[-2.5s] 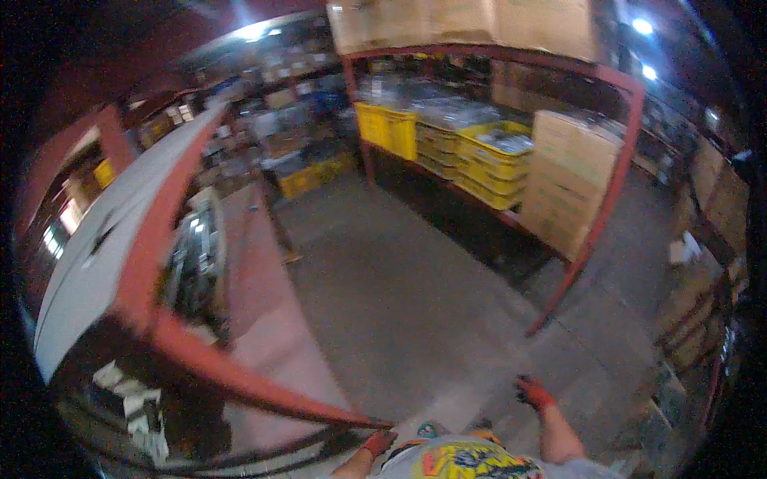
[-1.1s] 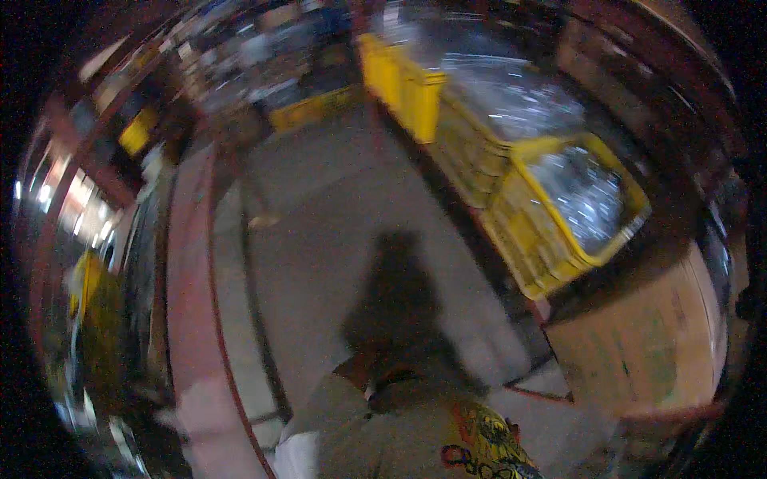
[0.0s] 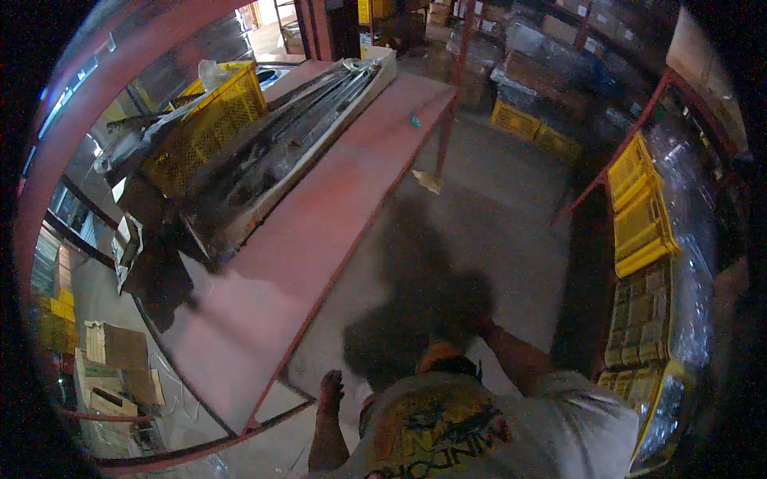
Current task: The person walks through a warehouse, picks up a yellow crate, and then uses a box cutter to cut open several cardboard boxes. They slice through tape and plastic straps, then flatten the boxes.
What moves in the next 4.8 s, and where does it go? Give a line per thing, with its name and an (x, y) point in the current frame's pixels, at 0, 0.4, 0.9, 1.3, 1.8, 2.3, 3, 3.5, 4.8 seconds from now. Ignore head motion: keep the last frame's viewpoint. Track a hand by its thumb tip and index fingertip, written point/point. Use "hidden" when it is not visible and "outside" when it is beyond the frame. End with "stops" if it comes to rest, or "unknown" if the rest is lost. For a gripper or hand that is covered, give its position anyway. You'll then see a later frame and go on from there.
green-handled box cutter: (415, 120) (415, 120) (407, 119) (401, 118) (341, 364) outside (135, 457) (147, 377) (114, 311)
left hand: (337, 380)/(339, 381) (358, 381)/(363, 385) (363, 399)/(368, 407) (400, 412)/(405, 423) (411, 438)/(413, 440) outside outside (176, 474)/(180, 474) (128, 397)/(128, 395)
right hand: (474, 314)/(473, 312) (413, 128)/(415, 122) (393, 116)/(394, 109) (376, 125)/(376, 114) (356, 363)/(342, 354) outside (133, 455)/(140, 458) (146, 378)/(151, 387) (111, 313)/(115, 311)

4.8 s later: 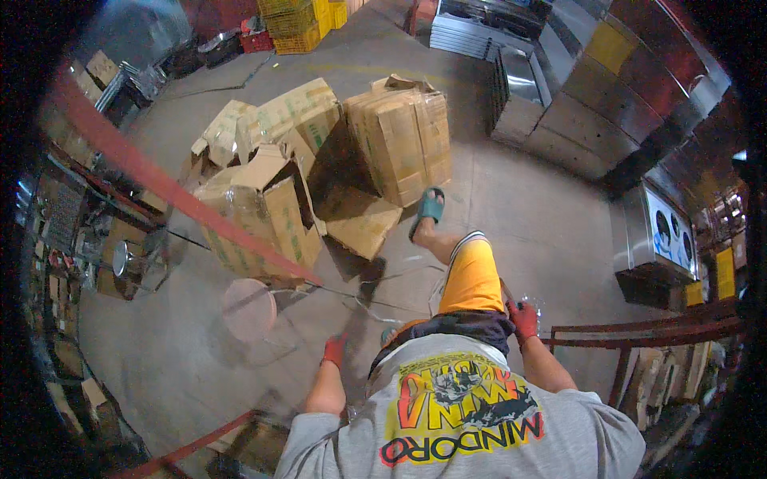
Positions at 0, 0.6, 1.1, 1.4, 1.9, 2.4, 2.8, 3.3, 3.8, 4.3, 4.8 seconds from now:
green-handled box cutter: (509, 299) (510, 216) (514, 172) (529, 165) (432, 91) (423, 54) (423, 73) (423, 74) (411, 72) (432, 89) (452, 94)
large taped cardboard box: (399, 144) (399, 144) (384, 137) (384, 144) (383, 145) (400, 137) (413, 152) (425, 138) (426, 137) (428, 138) (433, 140)
left hand: (345, 342)/(344, 333) (384, 261)/(374, 265) (382, 116)/(357, 116) (368, 97)/(344, 102) (375, 98)/(355, 106) (394, 81)/(371, 89) (401, 99)/(376, 104) (396, 82)/(386, 86) (396, 79)/(385, 83) (394, 83)/(384, 88) (402, 80)/(390, 83)
right hand: (510, 303)/(517, 311) (511, 220)/(513, 227) (514, 176)/(515, 181) (530, 167)/(532, 173) (435, 94)/(434, 99) (425, 57)/(426, 61) (424, 76)/(429, 79) (428, 76)/(427, 75) (418, 76)/(416, 72) (441, 91)/(441, 89) (461, 95)/(458, 93)

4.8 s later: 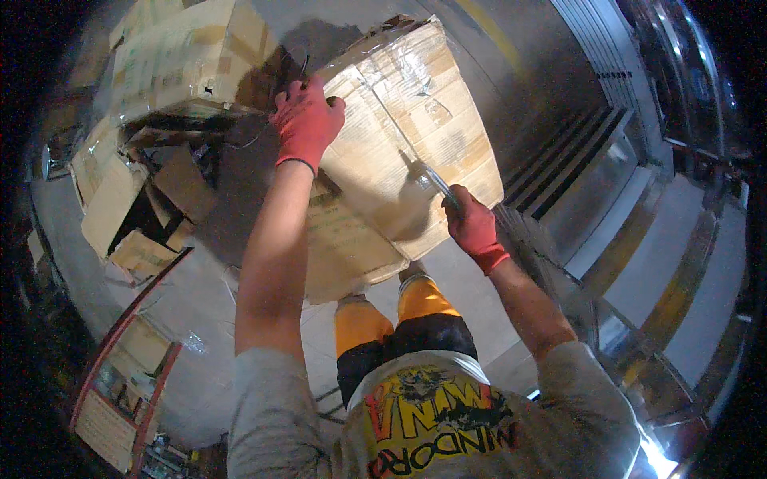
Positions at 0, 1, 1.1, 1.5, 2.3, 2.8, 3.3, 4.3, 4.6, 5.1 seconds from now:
green-handled box cutter: (441, 187) (402, 114) (396, 102) (391, 97) (365, 62) (388, 43) (440, 102) (462, 206) (444, 178) (408, 146)
large taped cardboard box: (395, 162) (392, 153) (392, 149) (386, 145) (370, 142) (370, 140) (376, 152) (418, 158) (414, 158) (408, 158)
left hand: (343, 99)/(315, 88) (345, 102)/(333, 99) (346, 99)/(334, 97) (348, 100)/(332, 94) (358, 122)/(348, 112) (365, 130)/(353, 109) (349, 124)/(340, 110) (361, 96)/(343, 78) (357, 101)/(339, 83) (359, 100)/(343, 84)
right hand: (452, 207)/(452, 196) (413, 136)/(416, 118) (407, 126)/(411, 111) (404, 122)/(408, 105) (383, 43)/(374, 43) (401, 24)/(392, 22) (459, 131)/(457, 116) (467, 226)/(470, 210) (449, 201)/(452, 179) (421, 169)/(422, 143)

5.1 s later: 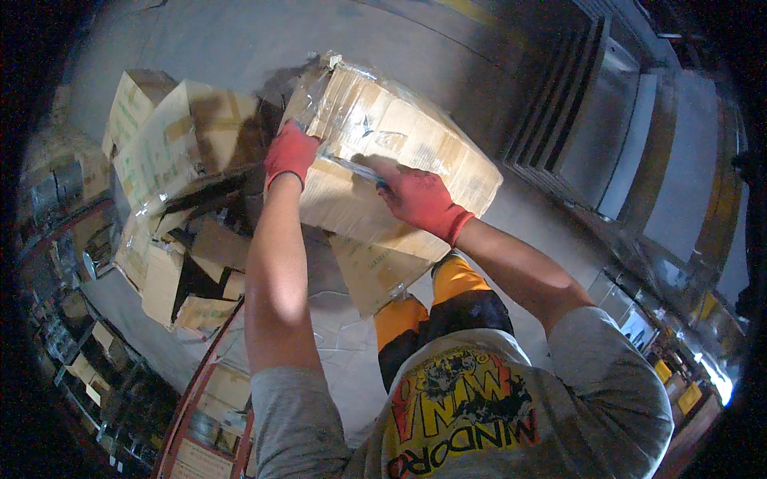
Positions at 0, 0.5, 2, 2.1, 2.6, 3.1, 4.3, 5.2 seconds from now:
green-handled box cutter: (362, 171) (405, 194) (412, 132) (412, 134) (455, 204) (449, 204) (443, 203) (481, 153)
left hand: (313, 139)/(296, 129) (311, 138)/(297, 131) (378, 181)/(360, 160) (372, 184)/(360, 155) (357, 186)/(337, 135) (360, 193)/(335, 134) (364, 191)/(339, 133) (312, 197)/(311, 150)
right hand: (383, 189)/(375, 163) (419, 208)/(413, 184) (422, 149)/(419, 134) (425, 152)/(422, 137) (470, 222)/(468, 202) (462, 221)/(458, 202) (455, 213)/(449, 199) (480, 168)/(490, 158)

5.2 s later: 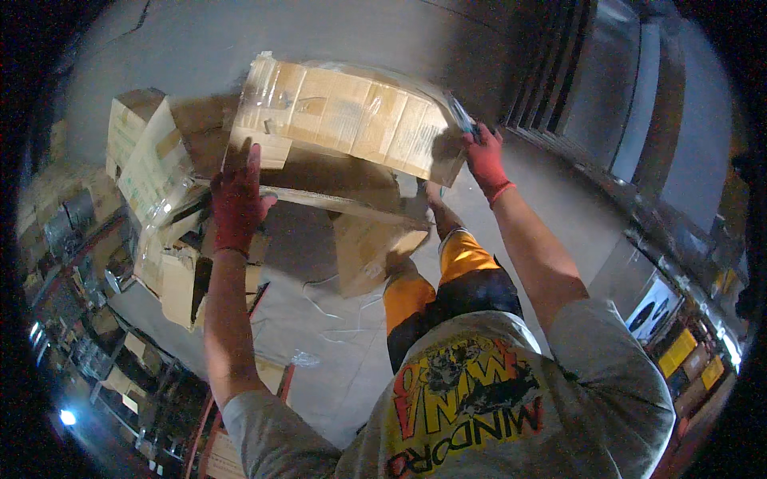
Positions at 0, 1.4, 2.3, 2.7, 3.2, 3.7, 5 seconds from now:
green-handled box cutter: (464, 119) hidden (123, 188) (229, 156) (252, 167) (378, 119) (345, 179)
large taped cardboard box: (348, 162) (122, 65) (202, 30) (314, 38) (323, 43) (282, 58) (281, 82)
left hand: (274, 196)/(260, 149) (278, 152)/(258, 131) (283, 134)/(269, 107) (165, 177)/(158, 170) (261, 99)/(254, 94) (186, 109)/(187, 104) (193, 130)/(192, 131)

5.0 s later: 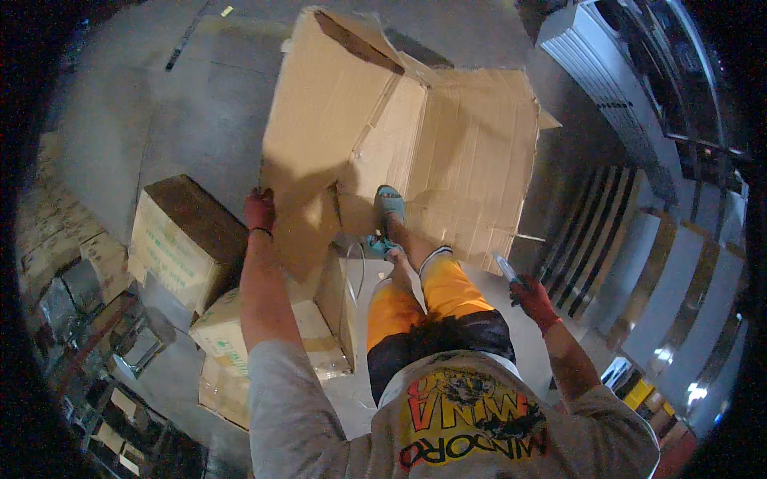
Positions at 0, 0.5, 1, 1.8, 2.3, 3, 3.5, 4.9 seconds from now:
green-handled box cutter: (508, 272) (490, 231) (489, 173) (455, 66) (420, 109) (404, 99) (412, 102) (419, 88)
large taped cardboard box: (395, 156) (399, 148) (385, 151) (394, 115) (398, 105) (394, 121) (387, 116) (378, 153)
left hand: (271, 196)/(265, 196) (271, 150)/(254, 147) (235, 177)/(226, 183) (253, 140)/(233, 135) (461, 101)/(449, 73) (478, 92)/(470, 70) (474, 84)/(468, 65) (258, 185)/(235, 193)
right hand: (510, 289)/(513, 284) (493, 244)/(497, 241) (490, 183)/(494, 186) (459, 76)/(459, 73) (422, 112)/(430, 107) (406, 107)/(411, 103) (410, 110)/(414, 105) (422, 97)/(418, 83)

